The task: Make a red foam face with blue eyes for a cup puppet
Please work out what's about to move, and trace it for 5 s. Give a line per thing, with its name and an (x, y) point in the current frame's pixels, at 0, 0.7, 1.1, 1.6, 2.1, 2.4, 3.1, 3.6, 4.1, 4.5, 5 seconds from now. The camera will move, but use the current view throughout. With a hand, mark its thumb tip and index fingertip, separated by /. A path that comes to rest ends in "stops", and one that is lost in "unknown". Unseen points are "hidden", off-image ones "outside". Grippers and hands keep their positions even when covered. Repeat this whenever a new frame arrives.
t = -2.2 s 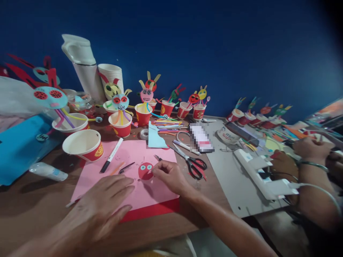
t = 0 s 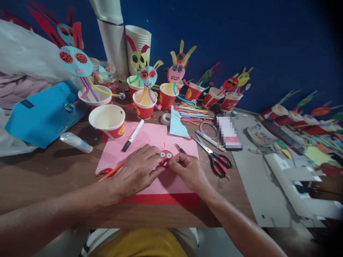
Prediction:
left hand: (165, 166)/(164, 164) (162, 165)/(167, 165) (161, 163)/(166, 164) (160, 162)/(163, 165) (161, 163)/(163, 165) (162, 162)/(163, 166) (162, 162)/(164, 165) (162, 163)/(167, 164) (161, 168)/(167, 167) (160, 170)/(165, 168) (158, 171)/(163, 170)
right hand: (170, 162)/(172, 168) (170, 162)/(172, 169) (172, 161)/(171, 168) (178, 173)/(175, 179) (178, 172)/(176, 179) (178, 171)/(175, 178) (175, 169)/(169, 168) (175, 170)/(169, 168) (176, 170)/(171, 172) (176, 170)/(168, 168) (177, 169)/(168, 168)

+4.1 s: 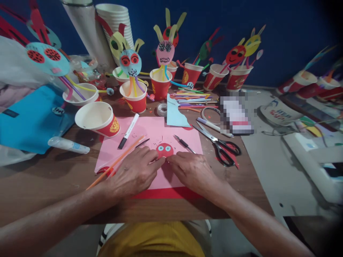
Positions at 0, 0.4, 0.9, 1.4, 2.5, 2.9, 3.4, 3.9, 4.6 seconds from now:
right hand: (175, 164)/(171, 165) (174, 163)/(167, 162) (176, 162)/(167, 161) (175, 165)/(167, 162) (178, 165)/(166, 161) (179, 162)/(167, 158) stops

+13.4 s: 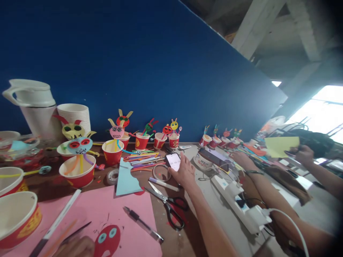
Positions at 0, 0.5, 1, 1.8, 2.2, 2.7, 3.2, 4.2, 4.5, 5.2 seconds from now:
black ballpoint pen: (143, 225) (143, 225) (140, 216) (140, 227) (137, 242) (147, 235) (146, 240) (147, 240) (144, 242) (144, 241)
right hand: (172, 168)/(181, 153) (148, 199)/(147, 203) (141, 222)/(144, 220) (127, 225)/(115, 229) (112, 247)/(104, 251) (114, 243)/(116, 238) (113, 252)/(116, 255) (115, 246)/(118, 240) (112, 253)/(116, 254) (112, 253)/(116, 254)

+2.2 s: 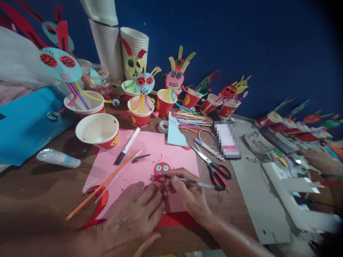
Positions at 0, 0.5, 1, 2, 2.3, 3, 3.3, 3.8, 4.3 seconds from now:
black ballpoint pen: (188, 181) (194, 179) (193, 182) (194, 183) (191, 182) (191, 182) (192, 182) (198, 182) (193, 196)
left hand: (165, 233)/(164, 203) (163, 236)/(164, 201) (164, 237)/(162, 202) (165, 237)/(163, 199) (165, 233)/(162, 198) (166, 233)/(161, 199) (166, 233)/(161, 199) (164, 235)/(163, 197) (165, 235)/(163, 196)
right hand: (173, 176)/(166, 176) (171, 174)/(172, 171) (170, 179)/(172, 181) (172, 176)/(173, 173) (170, 179)/(172, 181) (171, 179)/(172, 181) (170, 178)/(172, 181) (176, 174)/(177, 172) (175, 178)/(174, 173)

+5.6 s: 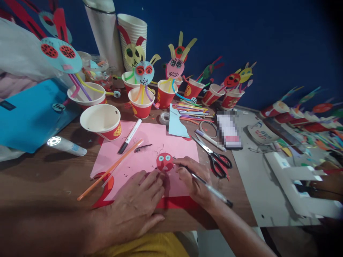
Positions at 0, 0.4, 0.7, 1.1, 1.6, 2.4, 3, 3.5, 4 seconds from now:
black ballpoint pen: (204, 184) (194, 173) (194, 172) (195, 171) (195, 173) (196, 171) (194, 173) stops
right hand: (179, 169)/(172, 164) (173, 165)/(173, 162) (173, 166)/(175, 162) (175, 165)/(177, 167) (173, 164)/(174, 161) (175, 166)/(177, 169) (174, 169)/(177, 173) stops

